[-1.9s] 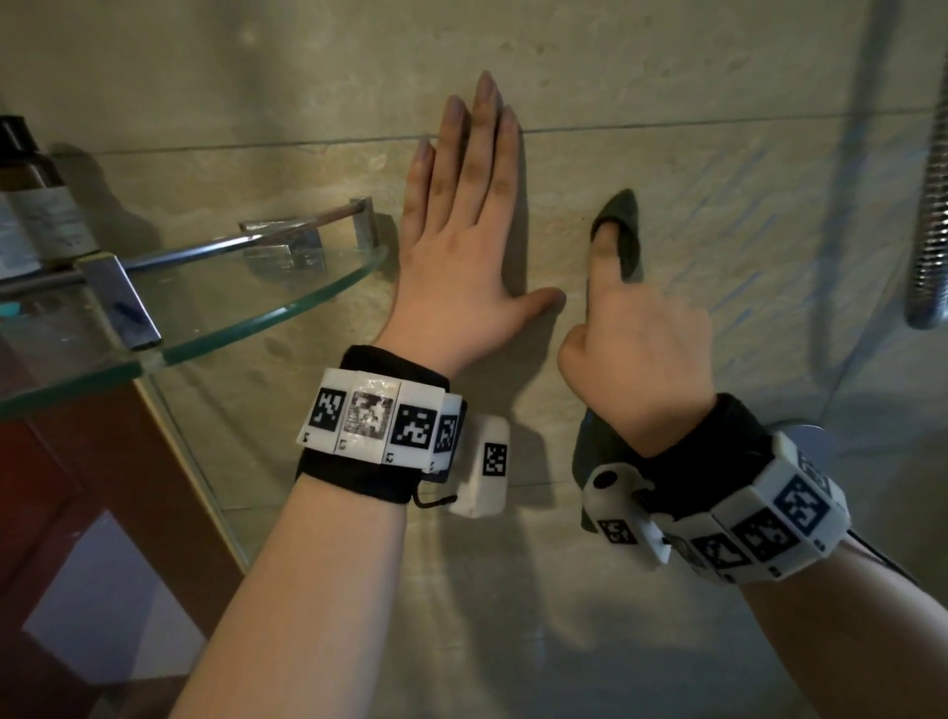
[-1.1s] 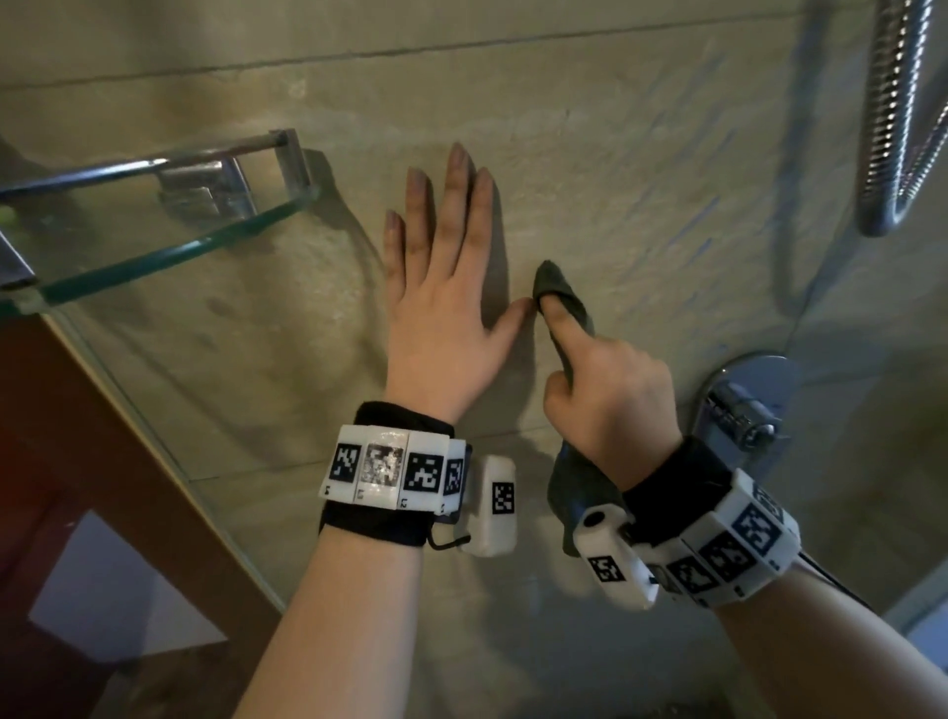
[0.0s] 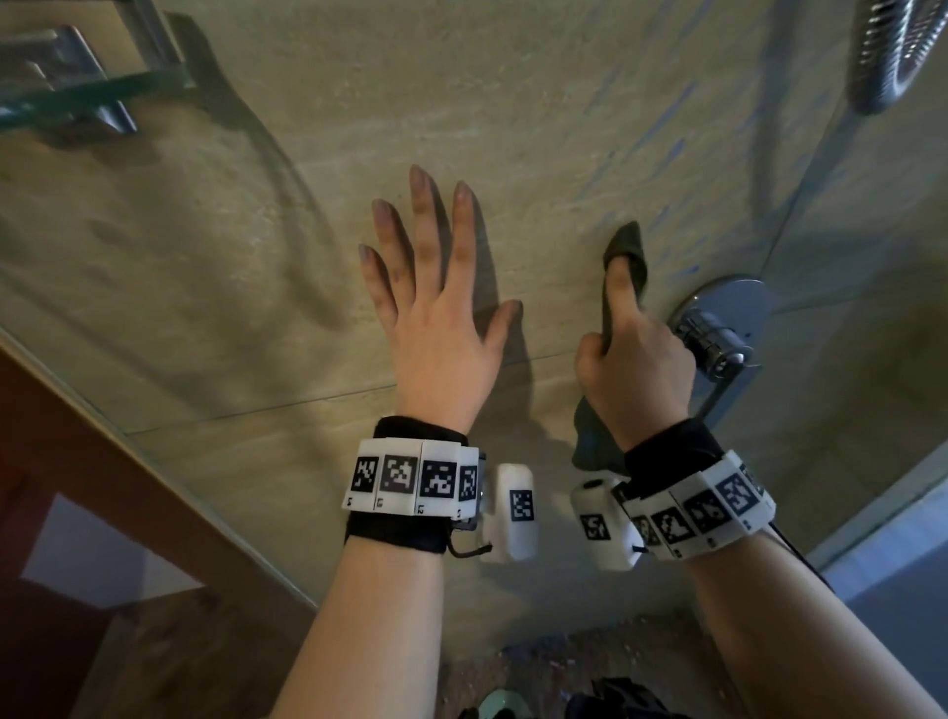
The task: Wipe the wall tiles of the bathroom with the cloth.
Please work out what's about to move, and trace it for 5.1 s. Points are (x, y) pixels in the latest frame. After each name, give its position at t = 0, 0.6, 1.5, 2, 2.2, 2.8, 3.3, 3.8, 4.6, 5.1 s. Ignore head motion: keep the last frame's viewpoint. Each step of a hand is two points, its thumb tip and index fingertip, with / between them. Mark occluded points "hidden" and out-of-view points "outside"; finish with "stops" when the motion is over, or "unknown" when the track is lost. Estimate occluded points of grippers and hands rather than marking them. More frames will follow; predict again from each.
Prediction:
dark green cloth: (635, 267) (604, 300) (597, 253) (592, 255) (617, 253) (602, 279) (620, 220) (643, 175) (612, 265) (596, 160)
left hand: (516, 297)/(447, 191) (519, 299)/(449, 192) (521, 292)/(453, 175) (518, 291)/(452, 174) (520, 292)/(454, 177) (518, 285)/(453, 162) (521, 261)/(445, 114) (519, 260)/(446, 110) (519, 263)/(447, 109) (513, 261)/(436, 99)
right hand: (599, 337)/(618, 250) (562, 362)/(589, 279) (565, 325)/(578, 240) (561, 332)/(571, 248) (573, 326)/(602, 238) (558, 344)/(582, 261) (584, 304)/(592, 211) (598, 269)/(623, 155) (542, 338)/(594, 258) (571, 244)/(563, 135)

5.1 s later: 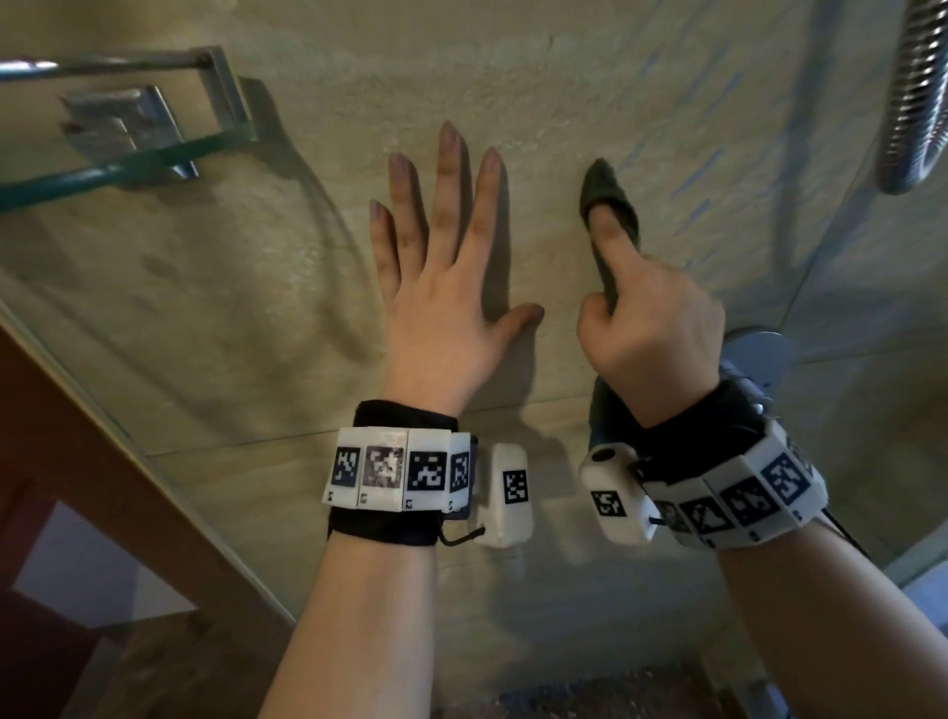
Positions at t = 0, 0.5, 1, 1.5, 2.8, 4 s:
dark green cloth: (624, 216) (586, 246) (627, 233) (682, 193) (666, 112) (674, 25)
left hand: (539, 307)/(476, 156) (538, 305)/(477, 157) (535, 305)/(477, 156) (534, 307)/(479, 156) (540, 237)/(466, 54) (541, 225)/(484, 5)
right hand: (597, 294)/(593, 191) (570, 323)/(553, 240) (578, 324)/(593, 224) (617, 281)/(673, 158) (613, 216)/(635, 83) (623, 158)/outside

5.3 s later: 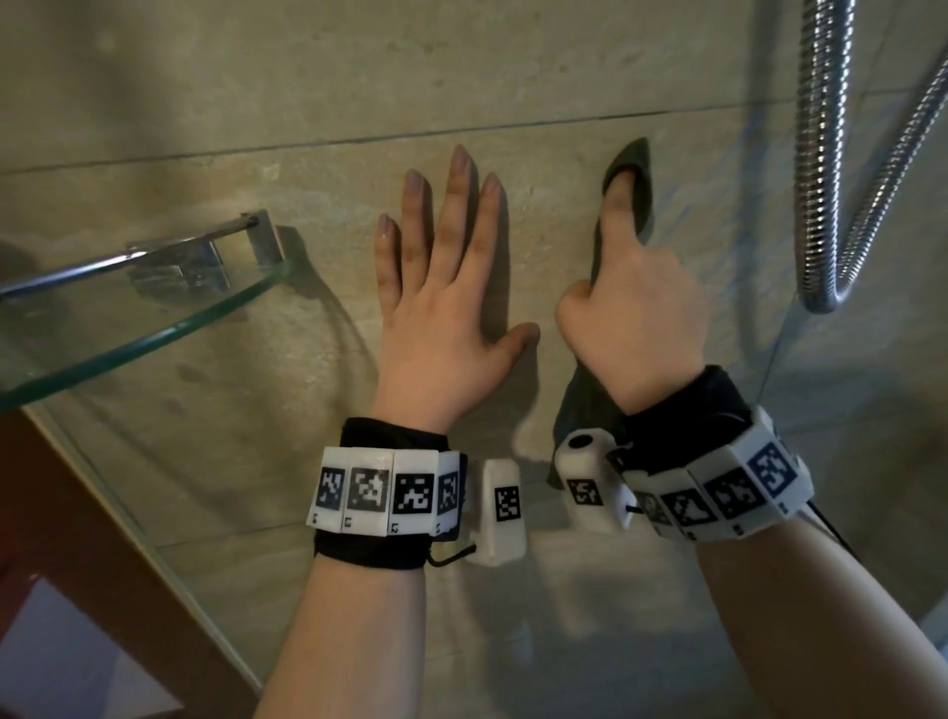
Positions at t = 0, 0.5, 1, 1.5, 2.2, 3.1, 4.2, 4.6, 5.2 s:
dark green cloth: (641, 196) (592, 260) (608, 354) (620, 446) (639, 447) (693, 398) (699, 390) (654, 439) (671, 434)
left hand: (531, 326)/(480, 179) (527, 339)/(483, 206) (538, 371)/(502, 253) (569, 414)/(528, 339) (580, 413)/(531, 345) stops
right hand: (579, 286)/(624, 164) (552, 333)/(570, 225) (573, 418)/(591, 325) (586, 495)/(600, 424) (600, 493)/(621, 425) (646, 456)/(684, 377) (648, 448)/(695, 372) (591, 485)/(652, 411) (611, 478)/(670, 405)

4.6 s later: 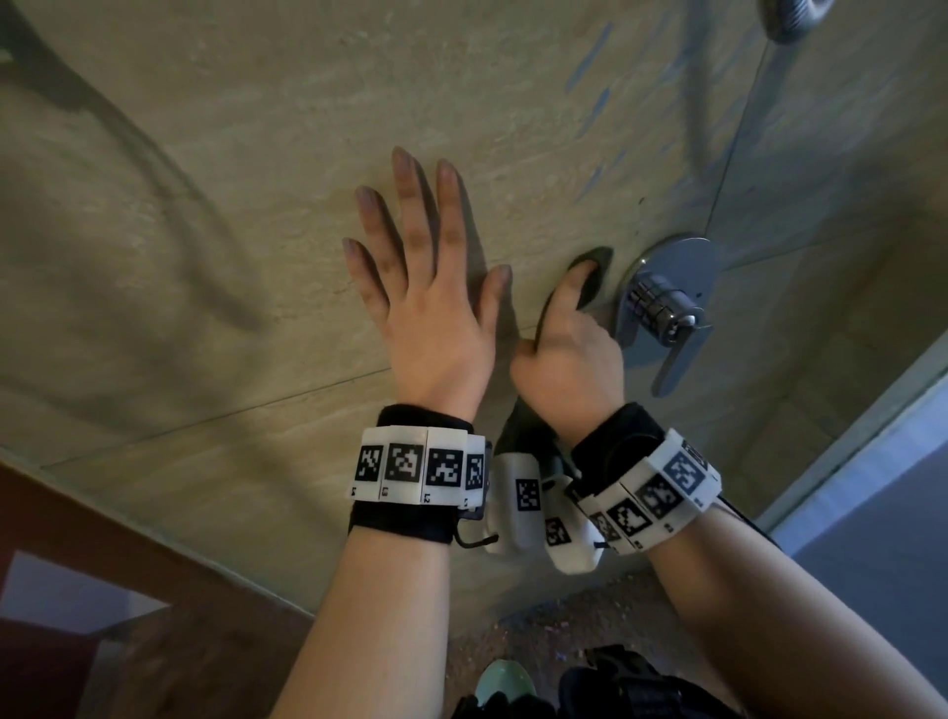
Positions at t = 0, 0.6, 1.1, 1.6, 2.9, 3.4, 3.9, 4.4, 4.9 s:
dark green cloth: (591, 285) (610, 277) (615, 294) (595, 264) (606, 216) (616, 184) (577, 222) (595, 236) (612, 253)
left hand: (504, 259)/(429, 173) (506, 257)/(431, 171) (503, 259)/(431, 173) (499, 264)/(432, 175) (501, 263)/(421, 115) stops
right hand: (525, 343)/(589, 253) (547, 334)/(609, 245) (552, 341)/(626, 256) (541, 327)/(593, 233) (554, 291)/(602, 183) (557, 263)/(610, 155) (511, 277)/(575, 187) (532, 292)/(598, 202) (544, 308)/(623, 218)

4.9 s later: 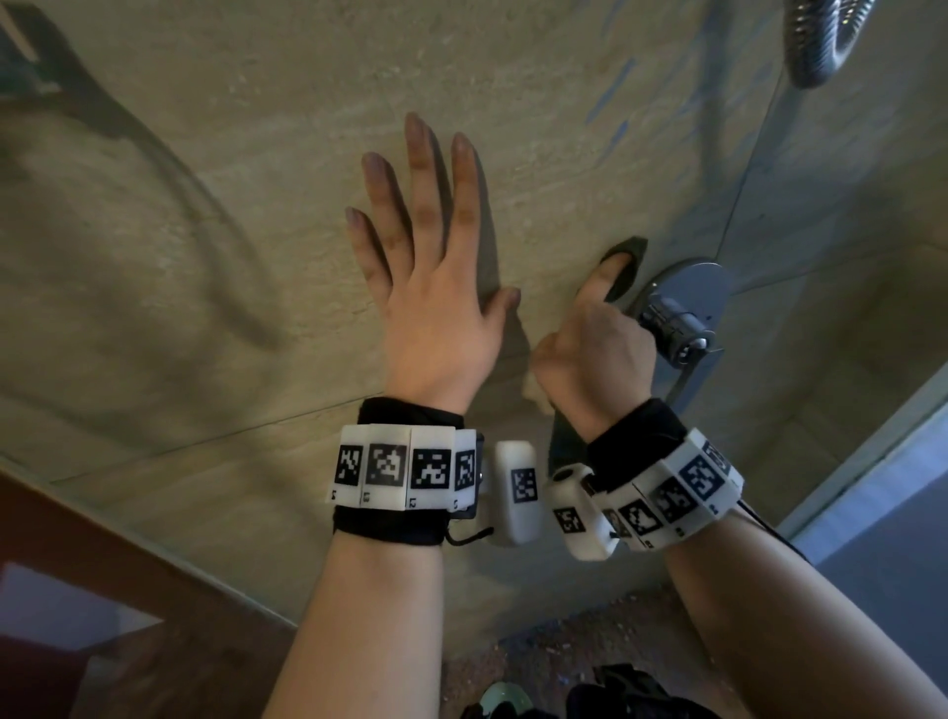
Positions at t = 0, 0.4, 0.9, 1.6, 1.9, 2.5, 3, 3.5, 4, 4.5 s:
dark green cloth: (625, 277) (576, 317) (569, 372) (522, 390) (514, 406) (486, 400) (497, 398) (560, 405) (611, 353) (607, 193)
left hand: (519, 286)/(445, 145) (503, 279)/(462, 167) (488, 270)/(513, 254) (485, 307)/(492, 325) (466, 290)/(472, 313) (420, 272)/(424, 292) (414, 269)/(419, 292) (510, 341)/(521, 357) (504, 223)/(510, 194) (515, 213)/(443, 66)
right hand: (557, 329)/(636, 243) (555, 335)/(552, 243) (541, 274)/(500, 277) (567, 320)/(550, 334) (548, 323)/(550, 353) (554, 384)/(525, 372) (580, 334)/(532, 329) (592, 331)/(572, 250) (580, 271)/(603, 197) (578, 248)/(569, 172)

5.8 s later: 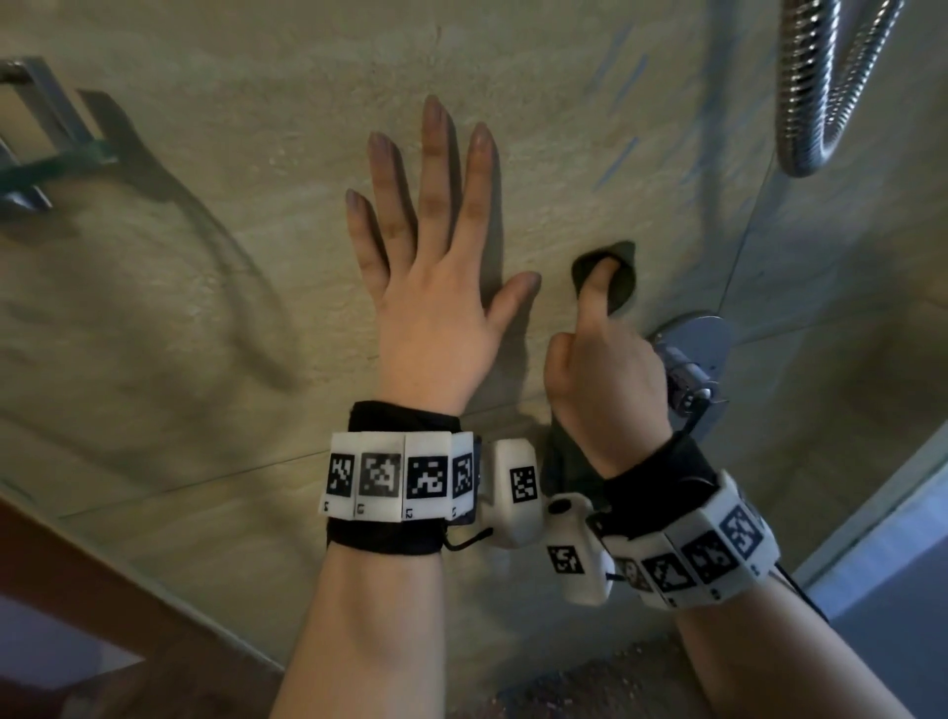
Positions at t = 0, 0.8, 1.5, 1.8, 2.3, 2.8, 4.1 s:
dark green cloth: (622, 283) (580, 264) (620, 206) (592, 250) (637, 230) (647, 244) (633, 159)
left hand: (534, 267)/(463, 139) (510, 271)/(457, 139) (517, 277)/(460, 144) (516, 277)/(459, 146) (516, 276)/(461, 143) (520, 279)/(463, 145) (516, 240)/(432, 51)
right hand: (570, 328)/(613, 250) (559, 313)/(541, 251) (582, 255)/(586, 177) (542, 308)/(552, 248) (577, 281)/(617, 212) (578, 283)/(632, 230) (576, 223)/(605, 141)

